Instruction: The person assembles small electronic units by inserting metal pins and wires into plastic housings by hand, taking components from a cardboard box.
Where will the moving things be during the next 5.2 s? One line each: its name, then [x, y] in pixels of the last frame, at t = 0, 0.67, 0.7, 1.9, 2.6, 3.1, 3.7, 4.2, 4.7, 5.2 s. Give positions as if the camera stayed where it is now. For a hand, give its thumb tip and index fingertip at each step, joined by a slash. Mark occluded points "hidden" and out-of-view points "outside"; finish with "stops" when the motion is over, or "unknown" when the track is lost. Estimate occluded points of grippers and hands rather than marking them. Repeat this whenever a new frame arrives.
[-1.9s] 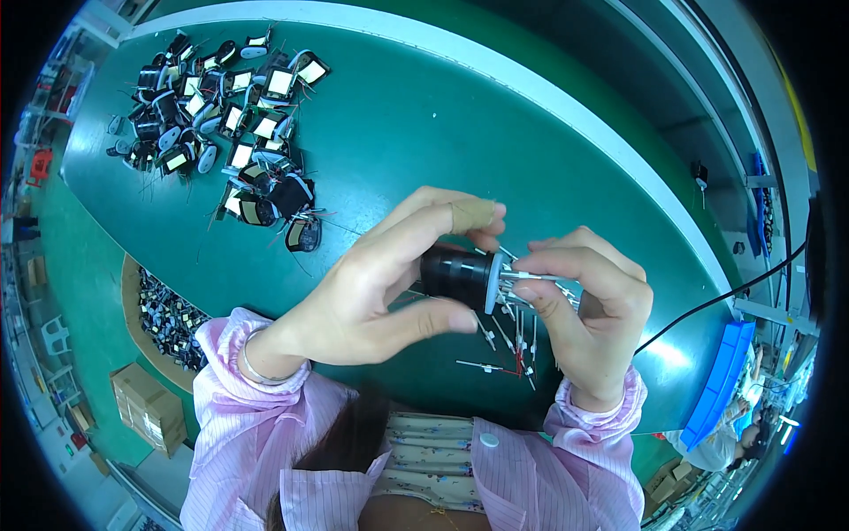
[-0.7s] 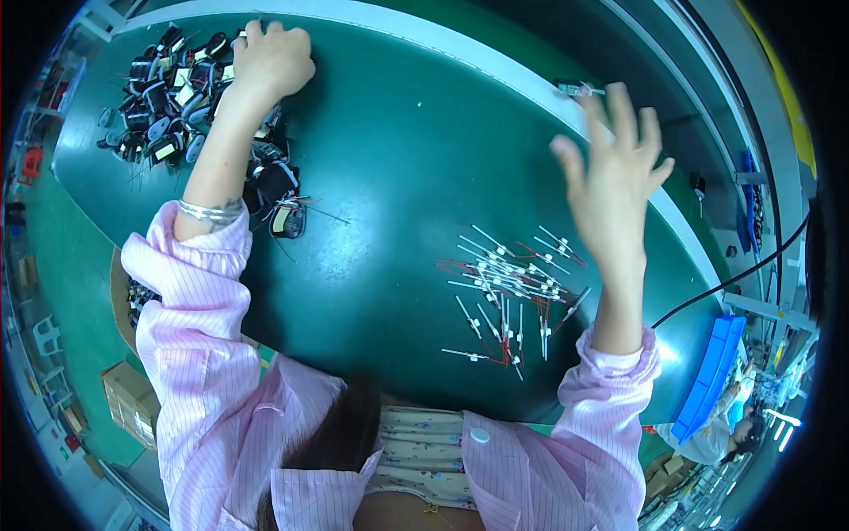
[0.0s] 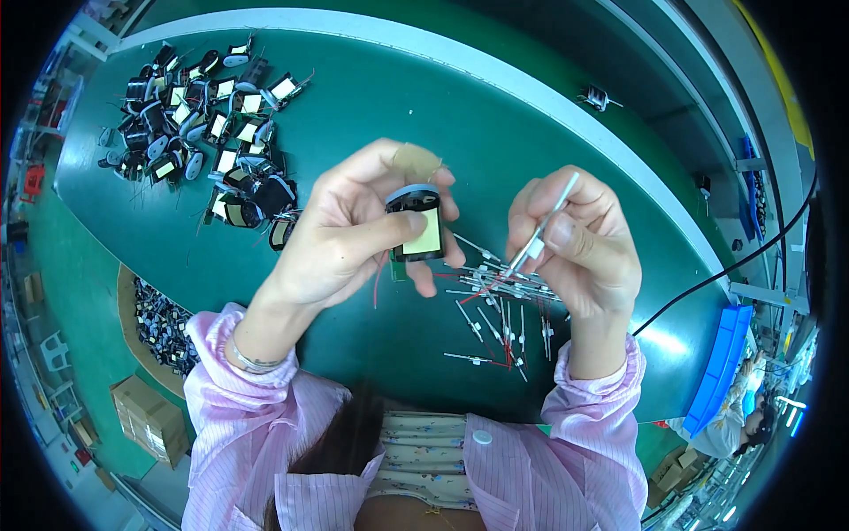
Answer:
black plastic housing with grey cap: [417, 223] [395, 218] [395, 219] [400, 226] [412, 257] [413, 259] [420, 265] [426, 255] [403, 260] [414, 251]
metal pin with red wires: [536, 239] [500, 241] [500, 241] [549, 238] [551, 275] [545, 278] [533, 287] [507, 274] [490, 254] [463, 250]
left hand: [424, 222]/[442, 188] [447, 275]/[446, 262] [447, 274]/[445, 262] [428, 275]/[441, 217] [425, 268]/[424, 188] [418, 272]/[407, 180] [423, 269]/[410, 176] [432, 303]/[446, 230] [423, 314]/[436, 235] [428, 281]/[436, 232]
right hand: [558, 227]/[542, 208] [498, 248]/[493, 235] [496, 249]/[492, 236] [486, 268]/[489, 248] [496, 276]/[497, 266] [490, 280]/[492, 267] [481, 280]/[489, 270] [471, 268]/[473, 242] [476, 266]/[471, 239] [476, 271]/[469, 263]

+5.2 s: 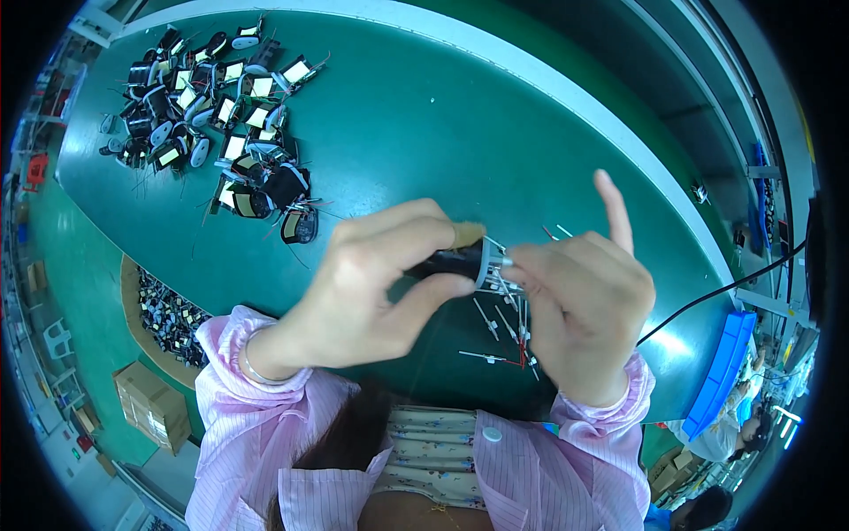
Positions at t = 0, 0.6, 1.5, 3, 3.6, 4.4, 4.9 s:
black plastic housing with grey cap: [454, 262] [544, 109] [658, 77] stops
metal pin with red wires: [504, 262] [581, 121] [673, 100] stops
black plastic housing with grey cap: [296, 73] [339, 129] [432, 254] [406, 220] [437, 241] [435, 260] [449, 258]
metal pin with red wires: hidden hidden [557, 259] [549, 273] [546, 262] [596, 233] [599, 268]
left hand: [461, 290]/[472, 238] [349, 84]/[329, 68] [427, 228]/[442, 234] [468, 289]/[468, 256] [460, 285]/[461, 303] [445, 270]/[454, 216] [461, 280]/[459, 204]
right hand: [511, 280]/[505, 273] [589, 128]/[594, 119] [557, 258]/[564, 229] [552, 275]/[566, 261] [535, 283]/[553, 227] [534, 251]/[538, 227] [522, 273]/[530, 249]

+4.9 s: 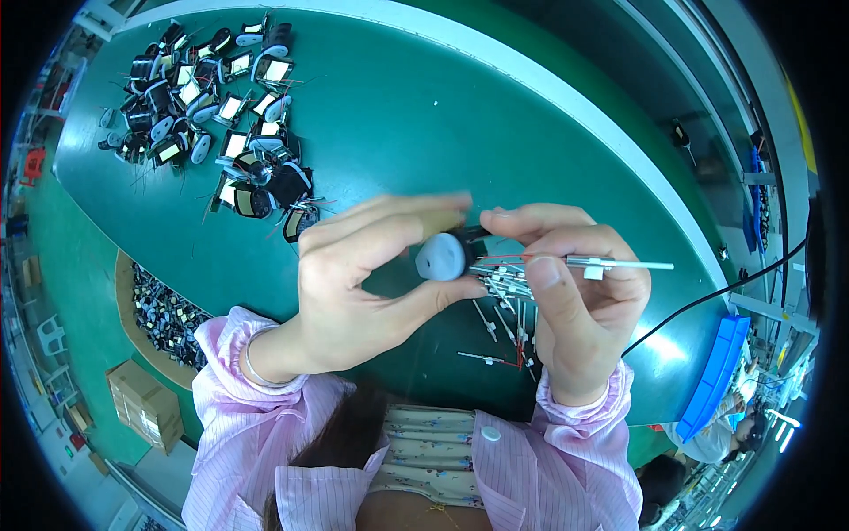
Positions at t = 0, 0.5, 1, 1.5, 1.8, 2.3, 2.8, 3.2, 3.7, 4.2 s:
black plastic housing with grey cap: [448, 255] [456, 260] [456, 277] [460, 290] [462, 295] [464, 295] [467, 295] [466, 297] [464, 300] [465, 304]
metal pin with red wires: [594, 264] [602, 265] [584, 304] [581, 324] [565, 340] [554, 351] [547, 356] [538, 363] [554, 356] [531, 356]
left hand: [458, 278]/[458, 203] [460, 275]/[474, 217] [452, 275]/[470, 225] [441, 276]/[475, 235] [435, 292]/[474, 244] [435, 283]/[476, 241] [441, 278]/[479, 246] [433, 282]/[477, 244] [435, 290]/[475, 252] [443, 290]/[476, 253]
right hand: [519, 269]/[527, 245] [552, 264]/[540, 250] [524, 283]/[523, 282] [512, 305]/[525, 290] [504, 311]/[518, 295] [503, 311]/[516, 300] [503, 316]/[518, 303] [500, 319]/[514, 306] [501, 320]/[518, 305] [497, 314]/[510, 301]

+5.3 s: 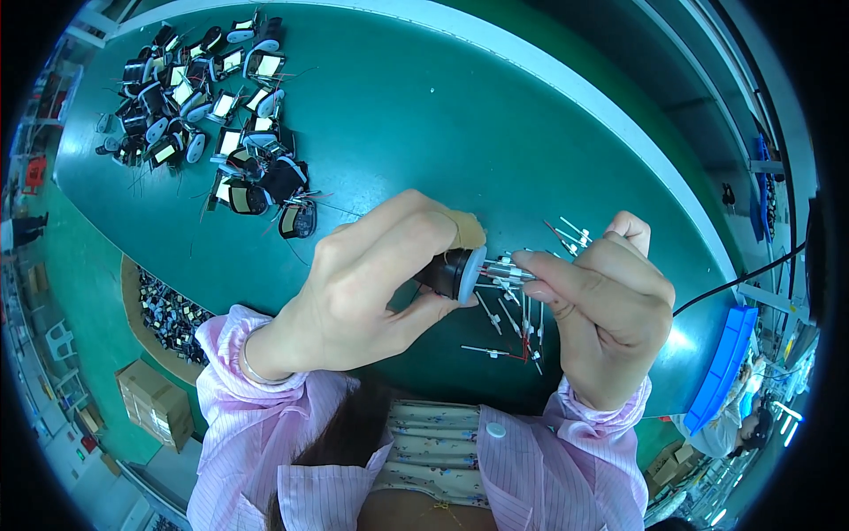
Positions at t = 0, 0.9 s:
left hand: [463, 290]/[466, 245] [448, 301]/[454, 249]
right hand: [520, 290]/[530, 264] [492, 297]/[495, 271]

